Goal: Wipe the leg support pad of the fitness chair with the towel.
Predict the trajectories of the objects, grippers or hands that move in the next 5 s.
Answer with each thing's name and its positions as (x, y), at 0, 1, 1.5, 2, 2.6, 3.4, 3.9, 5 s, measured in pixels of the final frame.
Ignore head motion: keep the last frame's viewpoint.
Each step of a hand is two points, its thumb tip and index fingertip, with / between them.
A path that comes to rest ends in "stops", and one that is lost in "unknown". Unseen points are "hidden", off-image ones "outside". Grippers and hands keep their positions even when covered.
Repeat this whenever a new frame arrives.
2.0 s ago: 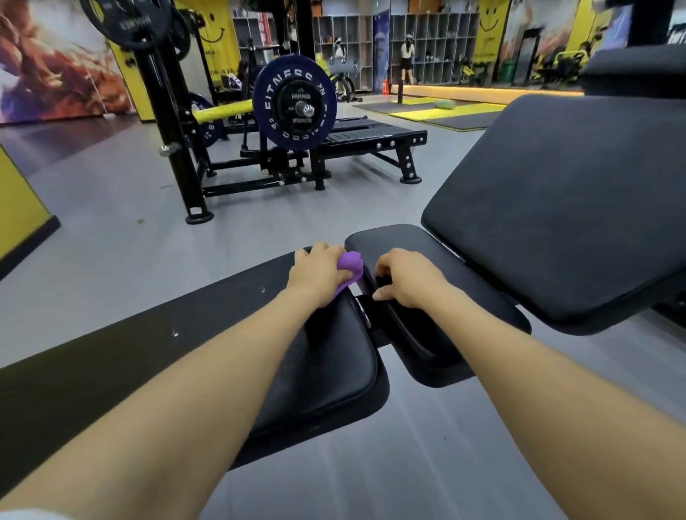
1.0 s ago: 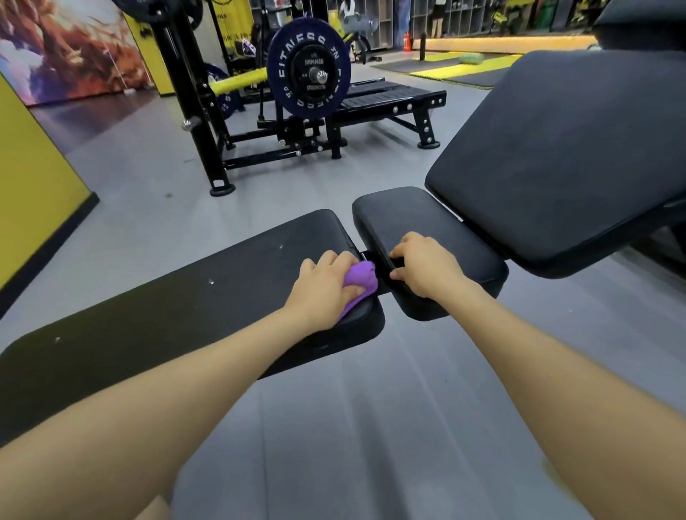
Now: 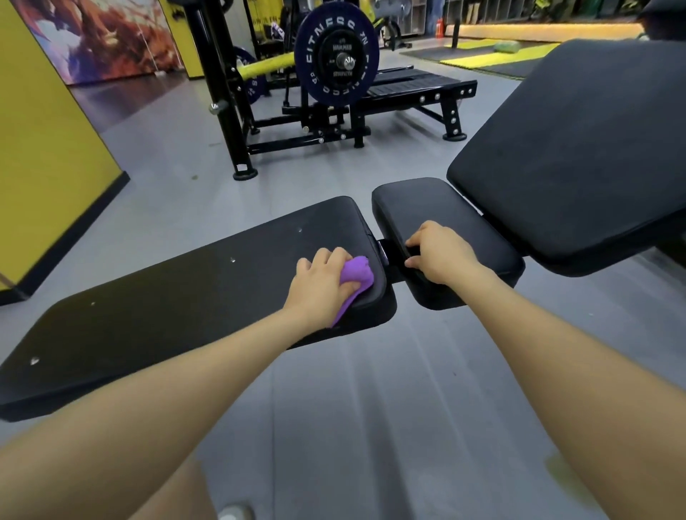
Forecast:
purple towel: (356, 278) (349, 212) (346, 201) (345, 198) (329, 204) (316, 212) (315, 201) (310, 228)
left hand: (354, 276)/(345, 261) (347, 212)/(336, 201) (347, 201)/(335, 192) (344, 197)/(332, 190) (329, 202)/(317, 196) (314, 211)/(302, 205) (313, 199)/(302, 196) (310, 225)/(296, 218)
right hand: (406, 258)/(413, 238) (396, 230)/(391, 218) (393, 221)/(390, 215) (395, 222)/(390, 214) (372, 222)/(370, 213) (361, 232)/(354, 225) stops

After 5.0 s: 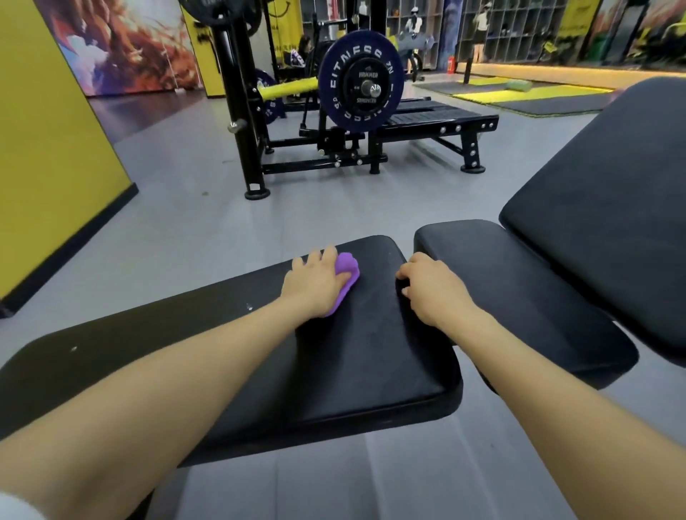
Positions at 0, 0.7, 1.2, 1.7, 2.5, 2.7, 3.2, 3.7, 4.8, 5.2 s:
purple towel: (345, 272) (369, 274) (380, 334) (355, 363) (344, 304) (323, 349) (327, 303) (341, 264) (322, 254) (301, 272)
left hand: (346, 270)/(328, 258) (367, 276)/(349, 259) (384, 332)/(359, 316) (358, 363)/(336, 346) (338, 304)/(327, 283) (317, 346)/(312, 322) (322, 303)/(318, 281) (337, 262)/(329, 251) (321, 251)/(310, 247) (299, 266)/(287, 261)
right hand: (413, 284)/(401, 274) (428, 304)/(415, 297) (431, 313)/(419, 305) (437, 319)/(430, 326) (436, 343)/(430, 341) (424, 343)/(416, 335) (386, 315)/(376, 300) (383, 313)/(375, 294) (337, 304)/(343, 286) (336, 302)/(342, 287)

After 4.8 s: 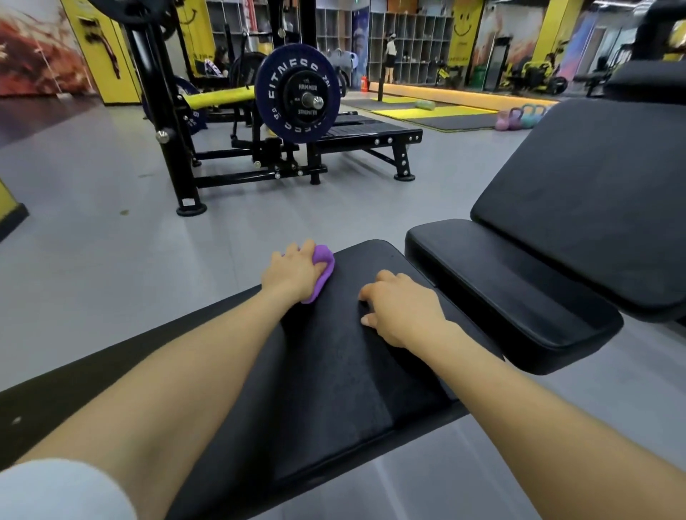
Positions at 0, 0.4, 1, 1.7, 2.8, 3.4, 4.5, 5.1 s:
purple towel: (322, 264) (306, 284) (284, 296) (295, 281) (330, 339) (345, 367) (351, 365) (375, 364)
left hand: (323, 260)/(307, 258) (305, 278)/(287, 275) (281, 291)/(262, 284) (289, 278)/(275, 270) (333, 336)/(315, 316) (346, 364)/(327, 339) (343, 335)/(360, 335) (281, 368)/(274, 326)
right hand: (363, 311)/(361, 293) (362, 310)/(361, 294) (360, 311)/(362, 296) (360, 310)/(364, 294) (385, 336)/(383, 325) (407, 359)/(401, 339) (339, 355)/(340, 348) (373, 372)/(373, 337)

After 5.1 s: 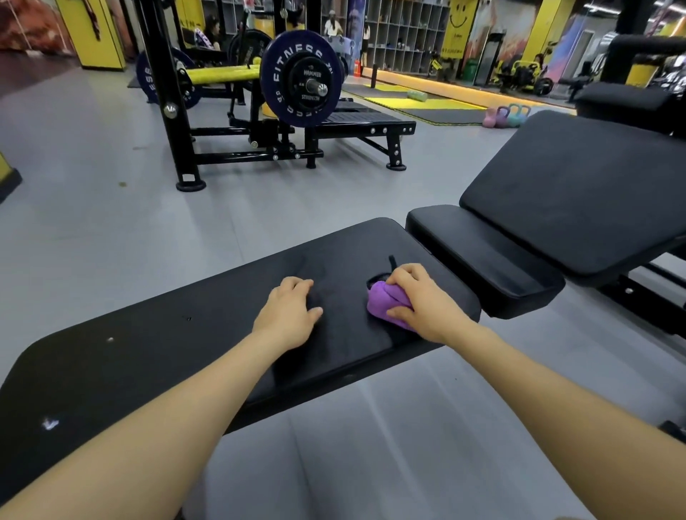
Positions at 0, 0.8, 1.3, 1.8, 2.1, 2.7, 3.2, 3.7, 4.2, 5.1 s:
purple towel: (388, 302) (396, 295) (388, 229) (295, 254) (331, 237) (329, 248) (329, 274) (305, 326) (299, 347) (263, 376)
left hand: (320, 303)/(311, 275) (325, 313)/(315, 283) (326, 311)/(319, 279) (316, 308)/(311, 283) (252, 328)/(248, 299) (248, 327)/(245, 299) (246, 326)/(243, 301) (244, 324)/(240, 300) (246, 326)/(242, 303) (241, 331)/(238, 306)
right hand: (387, 307)/(387, 284) (401, 299)/(391, 280) (394, 229)/(398, 220) (300, 259)/(293, 244) (343, 237)/(341, 233) (338, 252)/(335, 242) (335, 280)/(328, 269) (308, 328)/(294, 310) (308, 348)/(292, 324) (263, 371)/(249, 357)

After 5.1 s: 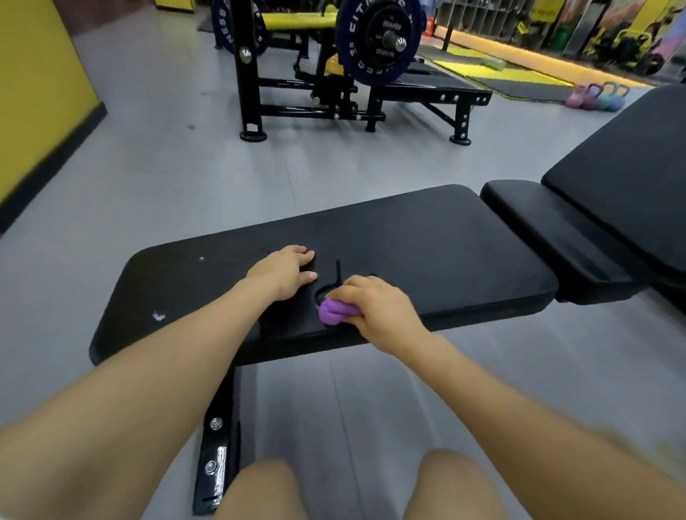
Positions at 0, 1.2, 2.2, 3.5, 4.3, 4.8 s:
purple towel: (337, 311) (341, 222) (333, 208) (337, 207) (290, 251) (300, 246)
left hand: (315, 269)/(312, 247) (280, 310)/(271, 257) stops
right hand: (337, 307)/(325, 292) (352, 217)/(344, 211) (347, 208)/(333, 205) (351, 210)/(343, 199) (307, 244)/(294, 234) (320, 245)/(304, 230)

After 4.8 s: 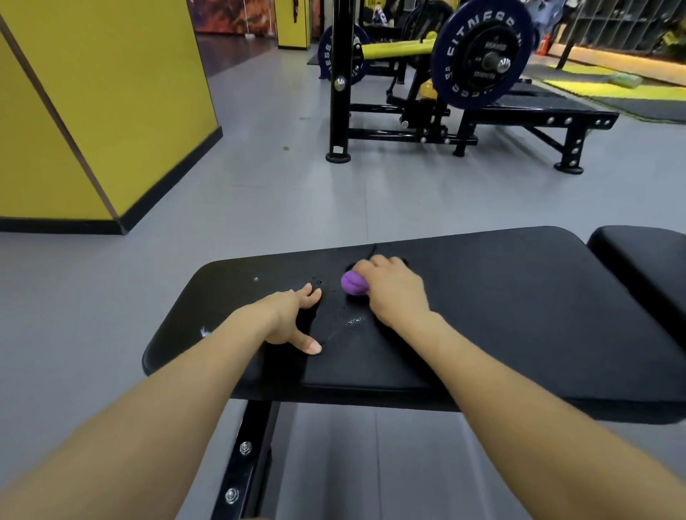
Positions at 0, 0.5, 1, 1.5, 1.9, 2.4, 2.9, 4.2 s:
purple towel: (355, 282) (384, 276) (406, 281) (361, 315) (316, 348) (345, 318) (385, 284) (305, 345)
left hand: (318, 349)/(320, 286) (318, 348)/(320, 286) (308, 360)/(304, 308) (309, 359)/(305, 307) (307, 360)/(304, 308) (306, 357)/(304, 306) (311, 358)/(305, 308) (269, 366)/(272, 322)
right hand: (376, 283)/(362, 264) (397, 284)/(394, 262) (415, 281)/(404, 261) (378, 313)/(350, 289) (332, 347)/(309, 321) (360, 319)/(346, 294) (399, 289)/(390, 266) (312, 342)/(295, 315)

